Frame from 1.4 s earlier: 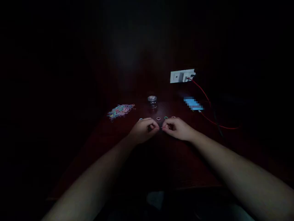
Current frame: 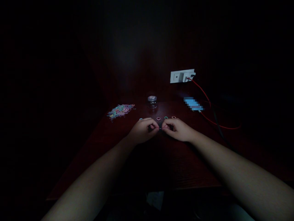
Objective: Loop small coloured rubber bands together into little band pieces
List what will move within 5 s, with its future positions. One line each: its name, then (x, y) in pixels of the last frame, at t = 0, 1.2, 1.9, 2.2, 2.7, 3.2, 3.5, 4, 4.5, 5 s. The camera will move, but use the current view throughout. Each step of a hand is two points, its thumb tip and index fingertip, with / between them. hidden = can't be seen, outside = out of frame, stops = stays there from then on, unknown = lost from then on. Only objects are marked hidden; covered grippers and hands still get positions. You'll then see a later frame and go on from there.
right hand: (164, 130)/(164, 132) (165, 129)/(163, 130) (165, 128)/(164, 130) (166, 126)/(165, 127) (168, 126)/(168, 127) (166, 129)/(168, 131) (166, 129)/(167, 131) (166, 130)/(164, 130) stops

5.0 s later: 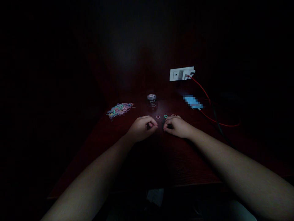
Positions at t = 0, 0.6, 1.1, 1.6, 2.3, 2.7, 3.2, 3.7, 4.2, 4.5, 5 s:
small pink and blue rubber band piece: hidden hidden hidden hidden (134, 116) (152, 123) (160, 127) stops
left hand: (156, 127)/(156, 127) (155, 126)/(156, 126) (124, 119)/(125, 115) (127, 119)/(127, 115) (134, 117)/(132, 116) (151, 126)/(149, 123) (157, 129)/(158, 125) (158, 129)/(158, 126) (158, 127)/(158, 125) (160, 130)/(160, 128) (157, 127)/(158, 126)
right hand: (165, 130)/(164, 130) (166, 130)/(164, 126) (168, 129)/(162, 129) (166, 131)/(164, 131) (170, 119)/(167, 119) (171, 119)/(168, 119) (163, 127)/(162, 127) (163, 128)/(161, 128) (163, 126)/(162, 127) stops

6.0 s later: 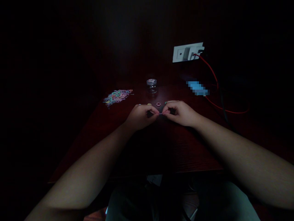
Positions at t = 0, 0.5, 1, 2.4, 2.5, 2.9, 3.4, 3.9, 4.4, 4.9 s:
small pink and blue rubber band piece: (160, 114) (163, 112) (165, 108) (161, 114) (161, 114) (161, 116) (165, 111) (165, 109) (166, 107) (165, 110)
left hand: (157, 115)/(158, 115) (156, 115)/(157, 115) (157, 115)/(157, 115) (157, 116)/(157, 116) (157, 116)/(158, 116) (157, 117)/(158, 117) (160, 128)/(164, 122) (163, 132)/(166, 120) (166, 134)/(170, 120) (163, 130)/(166, 121)
right hand: (164, 114)/(164, 115) (169, 109)/(170, 111) (173, 105)/(174, 106) (165, 116)/(165, 116) (165, 115)/(166, 116) (165, 115)/(166, 117) (170, 111)/(170, 112) (169, 110)/(170, 110) (171, 107)/(170, 108) (169, 112)/(169, 112)

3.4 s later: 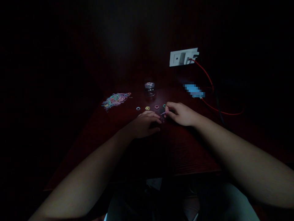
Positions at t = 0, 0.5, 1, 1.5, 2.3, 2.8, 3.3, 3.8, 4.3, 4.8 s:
left hand: (159, 130)/(162, 124) (161, 134)/(164, 123) (165, 137)/(169, 122) (161, 133)/(164, 124) (160, 133)/(163, 124) (160, 134)/(165, 124) (160, 133)/(164, 124) (160, 130)/(163, 123) (158, 120)/(160, 120) (157, 120)/(159, 119)

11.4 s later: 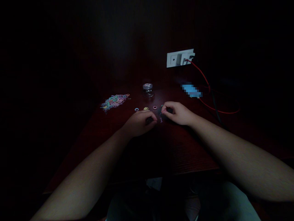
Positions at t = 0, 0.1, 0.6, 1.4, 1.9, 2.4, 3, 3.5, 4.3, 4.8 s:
left hand: (155, 122)/(156, 122) (155, 122)/(157, 121) (156, 123)/(161, 119) (154, 122)/(160, 119) (156, 122)/(159, 122) (156, 124)/(162, 120) (155, 123)/(162, 114) (156, 123)/(163, 119) (150, 118)/(153, 116) (125, 110)/(125, 109)

